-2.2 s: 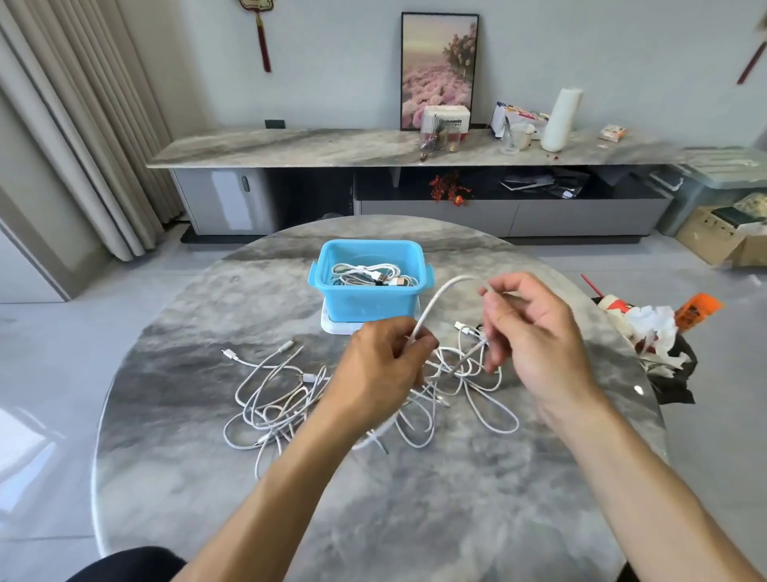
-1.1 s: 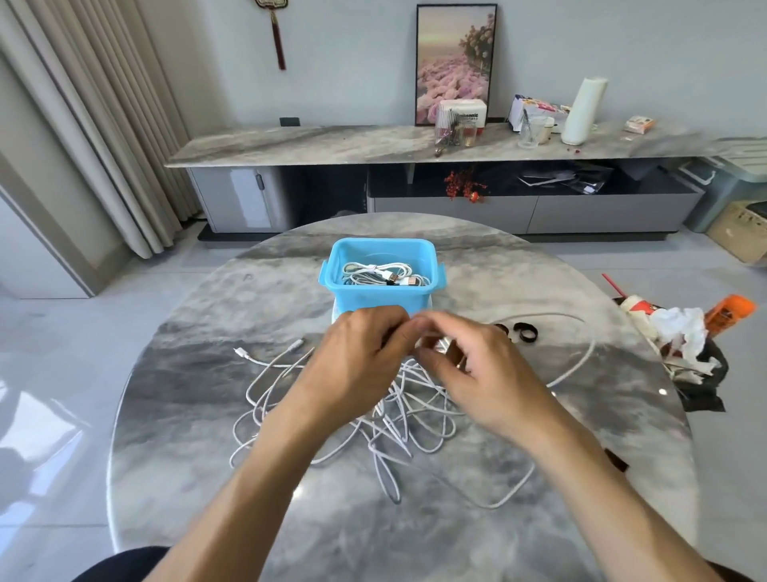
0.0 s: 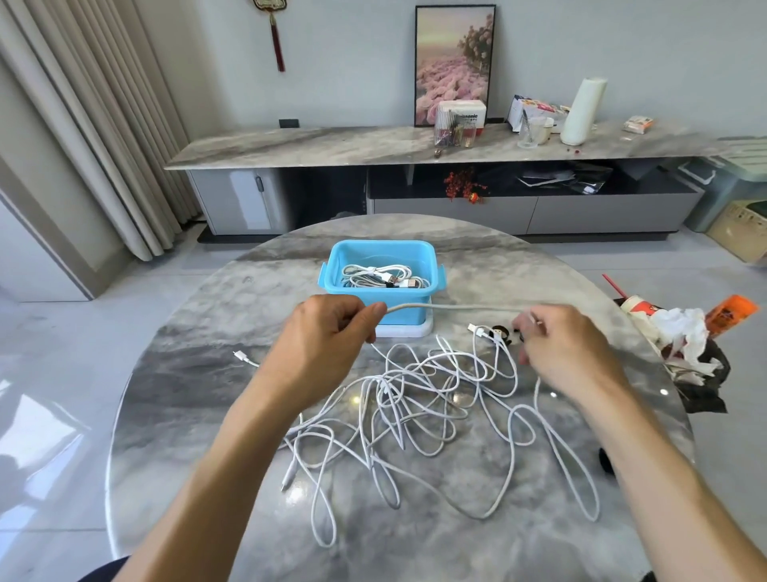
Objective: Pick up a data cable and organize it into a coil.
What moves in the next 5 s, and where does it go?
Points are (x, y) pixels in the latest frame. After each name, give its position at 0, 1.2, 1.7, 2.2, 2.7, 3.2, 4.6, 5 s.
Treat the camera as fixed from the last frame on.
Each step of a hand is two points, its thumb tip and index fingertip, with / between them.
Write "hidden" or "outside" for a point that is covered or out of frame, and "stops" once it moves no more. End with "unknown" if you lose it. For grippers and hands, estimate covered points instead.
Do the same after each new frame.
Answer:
white data cable: (443, 307) (455, 339) (439, 312) (449, 320) (457, 308) (450, 323) (487, 345) (368, 336)
left hand: (382, 304)/(369, 345) (444, 350)/(459, 376) (424, 327)/(439, 355) (419, 329)/(425, 357) (434, 326)/(442, 363) (436, 332)/(448, 364) (468, 341)/(473, 373) (356, 285)/(372, 296)
right hand: (521, 331)/(506, 310) (466, 297)/(454, 317) (434, 318)/(420, 310) (522, 285)/(512, 312) (501, 289)/(478, 290) (472, 308)/(461, 305) (501, 279)/(454, 286) (399, 373)/(394, 390)

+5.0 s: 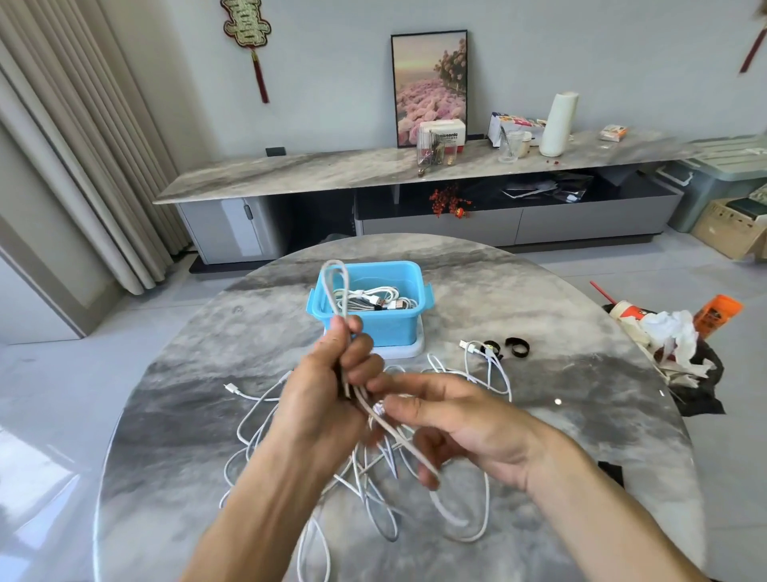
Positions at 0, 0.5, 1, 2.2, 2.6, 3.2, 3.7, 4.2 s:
white data cable: (350, 366) (377, 327) (460, 349) (437, 358) (444, 361) (453, 406) (466, 378) (325, 294)
left hand: (338, 315)/(352, 326) (363, 313)/(380, 338) (449, 361)/(445, 407) (441, 364)/(445, 409) (445, 366)/(444, 406) (468, 386)/(469, 425) (453, 372)/(457, 416) (327, 300)/(344, 344)
right hand: (382, 403)/(377, 421) (524, 294)/(526, 322) (502, 305)/(488, 309) (457, 327)/(472, 319) (463, 314)/(426, 333) (472, 303)/(465, 359) (471, 298)/(447, 352) (484, 324)/(500, 359)

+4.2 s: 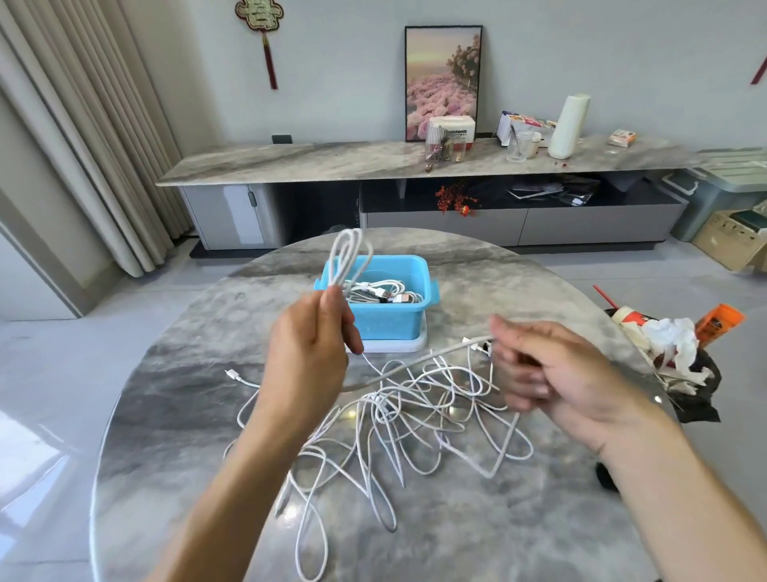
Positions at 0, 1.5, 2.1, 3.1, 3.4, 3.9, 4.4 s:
white data cable: (340, 282) (440, 344) (453, 354) (493, 430) (504, 433) (494, 409) (498, 418)
left hand: (342, 289)/(356, 334) (439, 346)/(441, 388) (461, 366)/(468, 403) (512, 404)/(513, 439) (505, 395)/(525, 438) (483, 381)/(493, 432) (490, 392)/(500, 440)
right hand: (500, 320)/(513, 356) (468, 330)/(462, 348) (470, 319)/(449, 344) (538, 277)/(530, 336) (542, 269)/(520, 307) (518, 292)/(508, 324) (539, 283)/(532, 346)

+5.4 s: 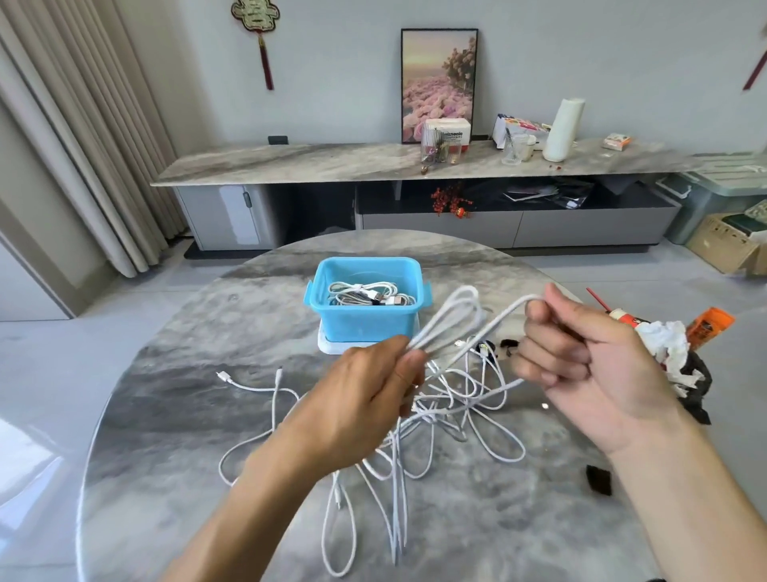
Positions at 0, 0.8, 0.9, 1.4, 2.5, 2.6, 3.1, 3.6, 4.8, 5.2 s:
white data cable: (437, 336) (408, 331) (424, 340) (437, 351) (466, 424) (463, 440) (469, 372) (398, 311) (442, 333) (425, 326)
left hand: (422, 351)/(408, 388) (412, 345)/(426, 379) (426, 356)/(434, 389) (455, 372)/(451, 417) (476, 392)/(491, 447) (481, 391)/(486, 438) (467, 380)/(466, 426) (382, 320)/(399, 353) (426, 361)/(395, 394) (422, 350)/(420, 389)
right hand: (534, 289)/(534, 317) (473, 318)/(454, 319) (460, 323)/(445, 325) (455, 318)/(481, 295) (503, 280)/(508, 359) (496, 278)/(501, 353) (499, 269)/(491, 328) (361, 378)/(356, 375) (509, 291)/(476, 287) (493, 296)/(474, 293)

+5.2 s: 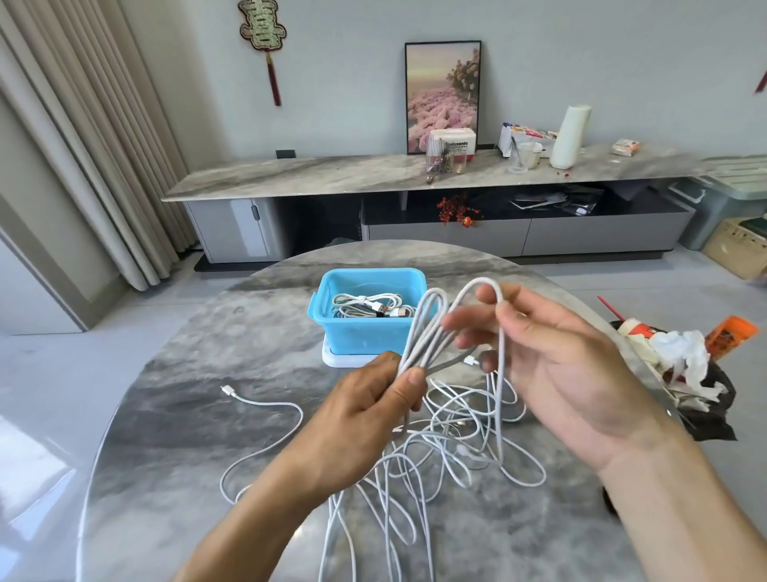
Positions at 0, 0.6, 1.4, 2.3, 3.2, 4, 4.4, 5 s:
white data cable: (425, 342) (402, 335) (428, 353) (486, 437) (466, 449) (337, 316) (442, 374) (457, 397)
left hand: (422, 367)/(422, 407) (405, 341)/(411, 385) (441, 374)/(435, 413) (490, 404)/(489, 462) (483, 406)/(485, 460) (342, 310)/(369, 368) (446, 381)/(442, 424) (469, 406)/(467, 450)
right hand: (496, 310)/(476, 307) (434, 343)/(433, 349) (441, 331)/(433, 318) (499, 274)/(480, 321) (506, 289)/(503, 343) (437, 413)/(442, 428) (454, 377)/(461, 376) (447, 346)/(429, 342)

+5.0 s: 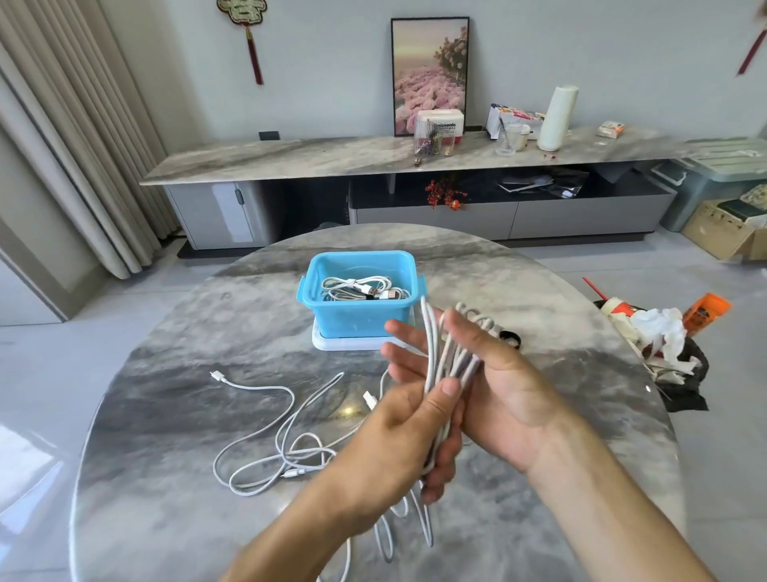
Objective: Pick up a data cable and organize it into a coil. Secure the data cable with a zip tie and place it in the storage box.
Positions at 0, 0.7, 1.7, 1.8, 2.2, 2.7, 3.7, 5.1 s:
white data cable: (448, 372) (480, 410) (406, 351) (409, 353) (427, 365) (429, 362) (376, 345) (413, 349)
black velcro cable tie: (596, 469) (596, 469) (596, 469) (596, 469) (598, 476) (491, 401) (415, 382) (418, 389)
left hand: (460, 381)/(458, 423) (483, 384)/(490, 432) (405, 342)/(417, 373) (411, 344)/(422, 376) (426, 359)/(437, 394) (430, 357)/(443, 393) (400, 361)/(395, 374) (432, 364)/(426, 401)
right hand: (439, 322)/(421, 320) (480, 285)/(503, 355) (564, 400)/(572, 397) (580, 433)/(591, 428) (589, 476)/(593, 464) (487, 402)/(488, 399) (415, 393)/(431, 385) (428, 368)/(424, 378)

